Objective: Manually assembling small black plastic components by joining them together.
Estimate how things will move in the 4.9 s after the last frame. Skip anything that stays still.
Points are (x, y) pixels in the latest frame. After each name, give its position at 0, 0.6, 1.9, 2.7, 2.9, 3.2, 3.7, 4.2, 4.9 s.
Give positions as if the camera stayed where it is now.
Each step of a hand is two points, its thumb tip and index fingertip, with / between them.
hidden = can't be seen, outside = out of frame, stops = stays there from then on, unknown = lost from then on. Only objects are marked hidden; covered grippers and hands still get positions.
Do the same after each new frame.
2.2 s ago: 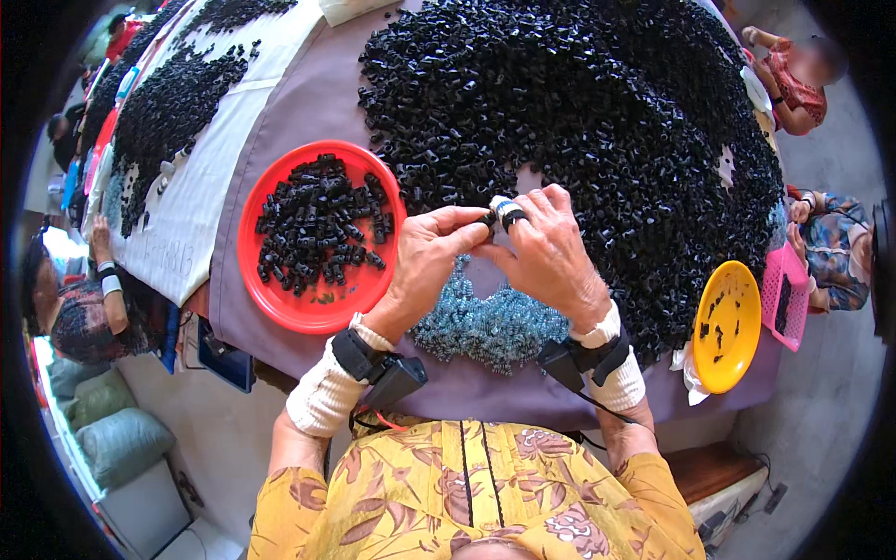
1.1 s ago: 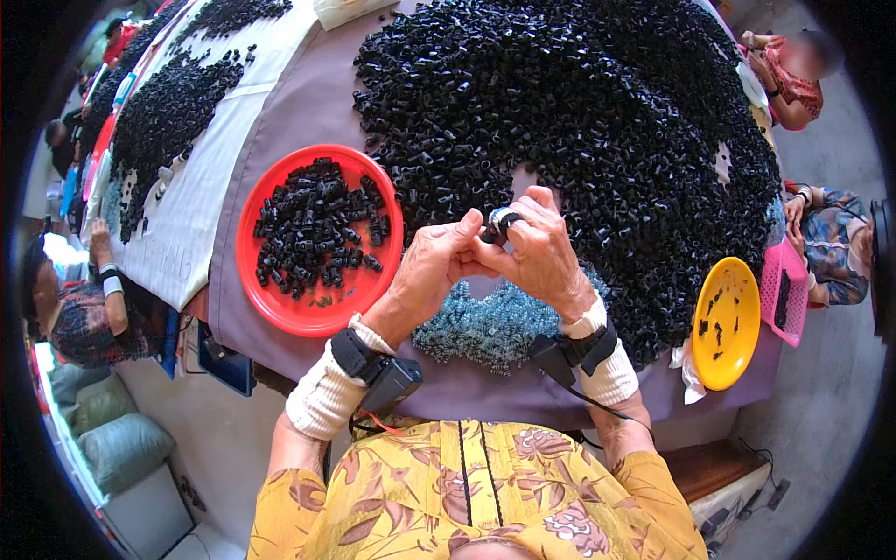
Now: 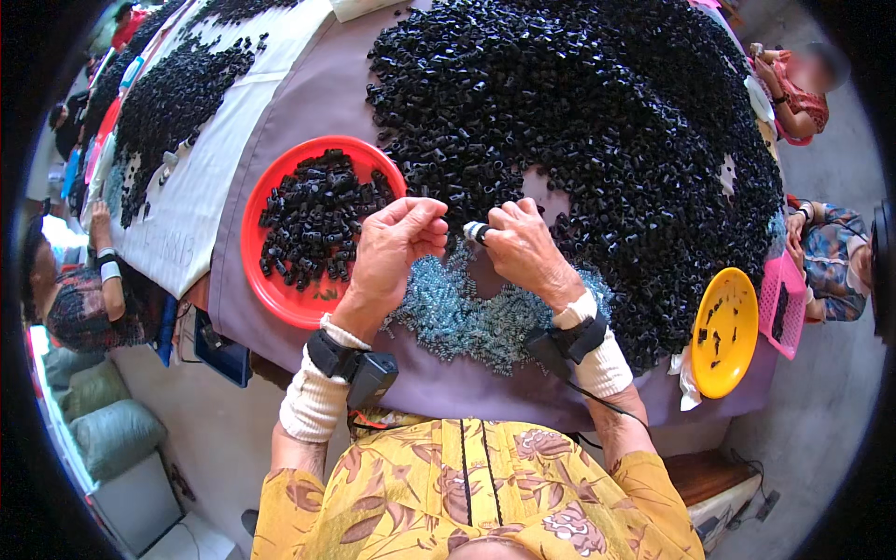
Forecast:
small black plastic component: hidden hidden hidden (462, 212) (461, 214) (461, 215) (466, 216) (474, 222) (491, 237)
left hand: (424, 203)/(439, 207) (425, 205)/(437, 208) (448, 216)/(453, 211) (453, 213)/(456, 207) (452, 213)/(455, 207) (452, 215)/(455, 209) (456, 216)/(459, 209) (471, 229)/(472, 215) (490, 246)/(494, 226)
right hand: (491, 243)/(490, 245) (483, 244)/(482, 248) (484, 240)/(495, 242) (526, 231)/(532, 230) (524, 246)/(526, 244) (515, 243)/(519, 243) (532, 255)/(533, 256) (521, 256)/(523, 258) (506, 235)/(511, 228)

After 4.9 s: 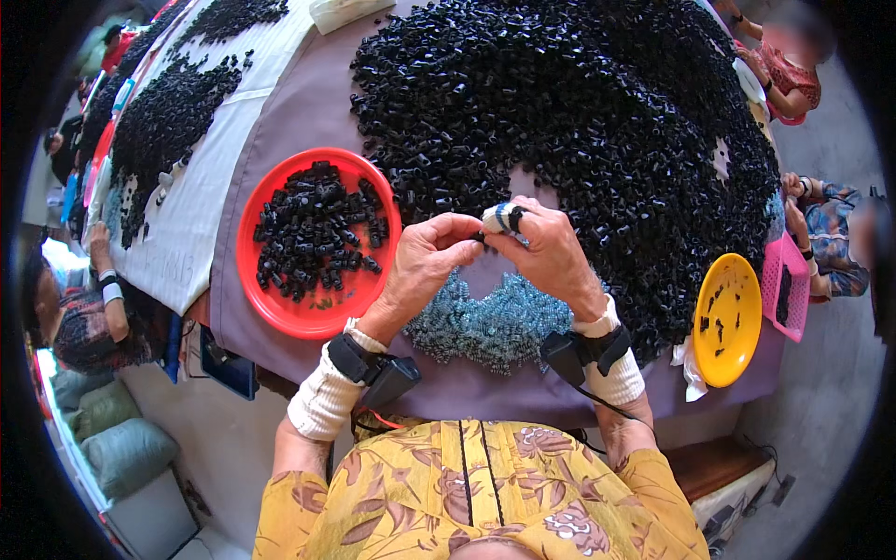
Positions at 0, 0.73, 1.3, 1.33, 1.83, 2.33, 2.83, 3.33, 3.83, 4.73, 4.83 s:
small black plastic component: (479, 238) (462, 220) (478, 213) (477, 214) (480, 217) (483, 219) (484, 220) (484, 223) (482, 229) stops
left hand: (478, 246)/(482, 227) (460, 228)/(462, 214) (472, 221)/(479, 207) (474, 221)/(481, 207) (478, 224)/(482, 209) (482, 229)/(487, 210) (483, 232)/(489, 212) (479, 233)/(489, 216) (475, 239)/(484, 224) stops
right hand: (493, 235)/(498, 227) (503, 245)/(509, 240) (494, 225)/(493, 210) (494, 225)/(493, 210) (501, 229)/(507, 221) (499, 225)/(507, 216) (502, 229)/(509, 220) (509, 235)/(509, 222) (506, 240)/(505, 232) stops

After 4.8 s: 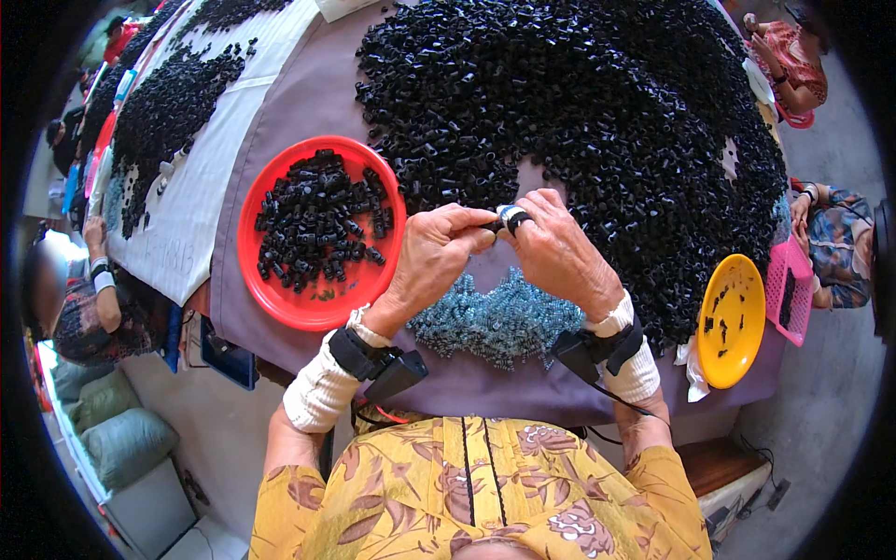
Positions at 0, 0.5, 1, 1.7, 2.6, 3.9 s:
left hand: (484, 237)/(492, 220) (484, 221)/(498, 214) (474, 211)/(491, 228) (484, 234)/(497, 244) (344, 195)/(369, 205) (485, 217)/(493, 208)
right hand: (510, 235)/(512, 228) (492, 230)/(515, 216) (493, 235)/(514, 230) (487, 241)/(508, 236) (526, 198)/(533, 195) (524, 212)/(523, 212)

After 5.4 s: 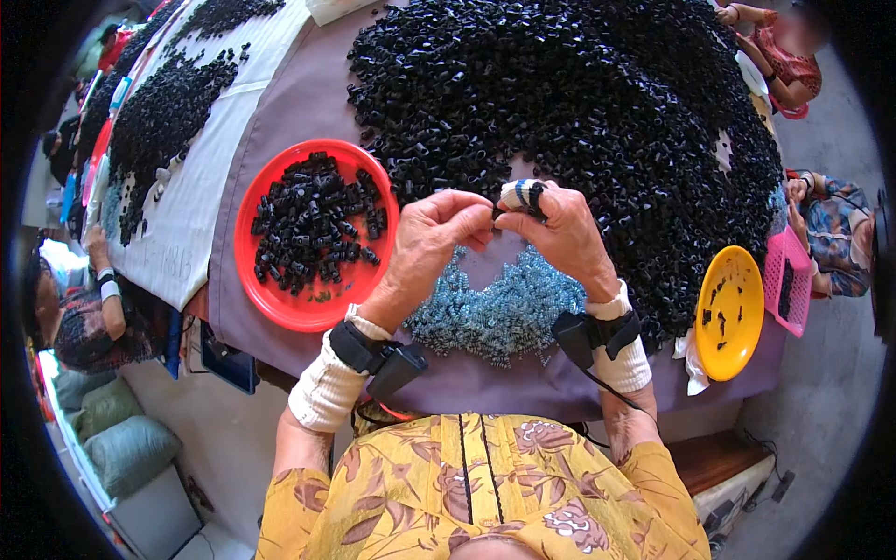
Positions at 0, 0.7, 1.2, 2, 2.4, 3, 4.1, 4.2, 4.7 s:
small black plastic component: (497, 213) (443, 206) (445, 211) (467, 225) (466, 222) (478, 234) stops
left hand: (482, 209)/(489, 206) (428, 203)/(439, 195) (431, 209)/(440, 200) (455, 221)/(469, 211) (465, 227)/(472, 211) (476, 242)/(480, 224) (475, 247)/(483, 228) stops
right hand: (504, 218)/(510, 211) (504, 250)/(505, 252) (498, 251)/(500, 250) (493, 238)/(515, 238) (489, 236)/(507, 233) (498, 236)/(523, 237) (500, 243)/(523, 240) (498, 243)/(521, 238) (491, 238)/(517, 235)

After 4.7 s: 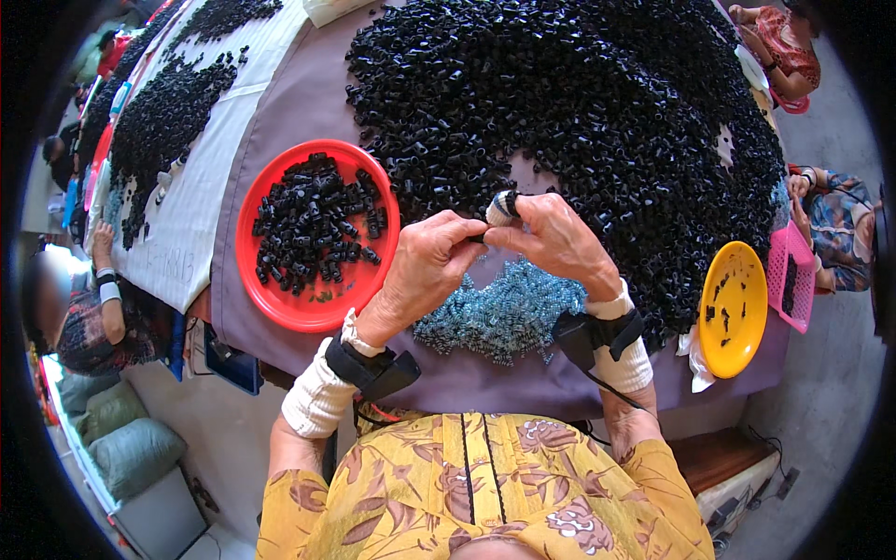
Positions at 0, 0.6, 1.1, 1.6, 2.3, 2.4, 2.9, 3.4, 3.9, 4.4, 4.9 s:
small black plastic component: (476, 238) (444, 208) (460, 211) (480, 205) (475, 202) (477, 204) (484, 205) (481, 210) (481, 215) stops
left hand: (477, 248)/(484, 226) (446, 221)/(450, 205) (462, 220)/(468, 208) (481, 216)/(489, 204) (479, 213)/(483, 199) (480, 213)/(484, 200) (489, 216)/(491, 198) (485, 219)/(488, 199) (480, 226)/(485, 207) stops
right hand: (490, 236)/(517, 232) (514, 216)/(523, 218) (514, 224)/(522, 220) (500, 221)/(500, 204) (495, 218)/(500, 209) (496, 220)/(502, 213) (499, 209)/(506, 198) (499, 213)/(505, 203) (504, 224)/(509, 214) (509, 228)/(510, 222) (505, 230)/(508, 224)

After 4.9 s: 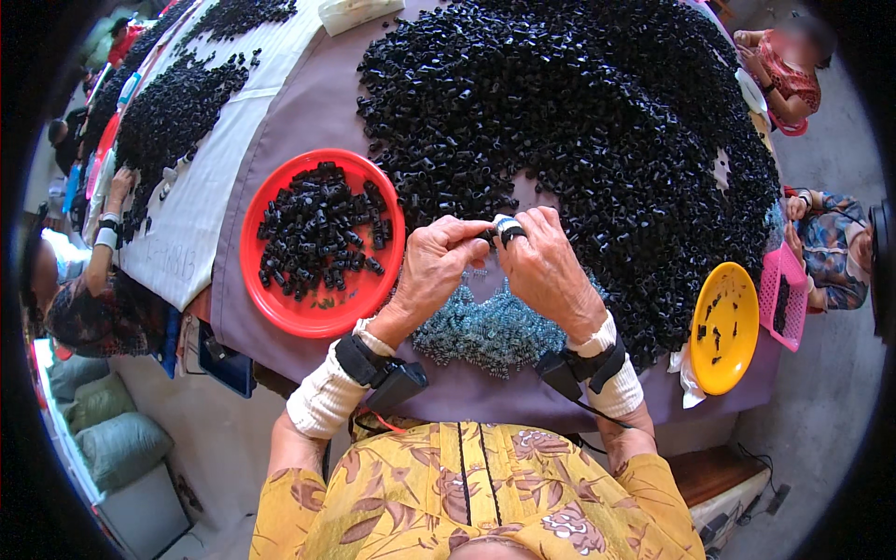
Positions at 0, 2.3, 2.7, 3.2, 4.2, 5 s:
small black plastic component: hidden hidden hidden hidden (474, 218) (485, 238)
left hand: (482, 246)/(490, 228) (480, 239)/(496, 252) (309, 197)/(339, 198) (391, 206)/(409, 210) (462, 221)/(473, 212) (473, 243)/(483, 231)
right hand: (507, 247)/(510, 241) (483, 251)/(498, 244) (523, 220)/(539, 221) (481, 223)/(494, 218) (502, 223)/(512, 221) (496, 242)/(506, 234)

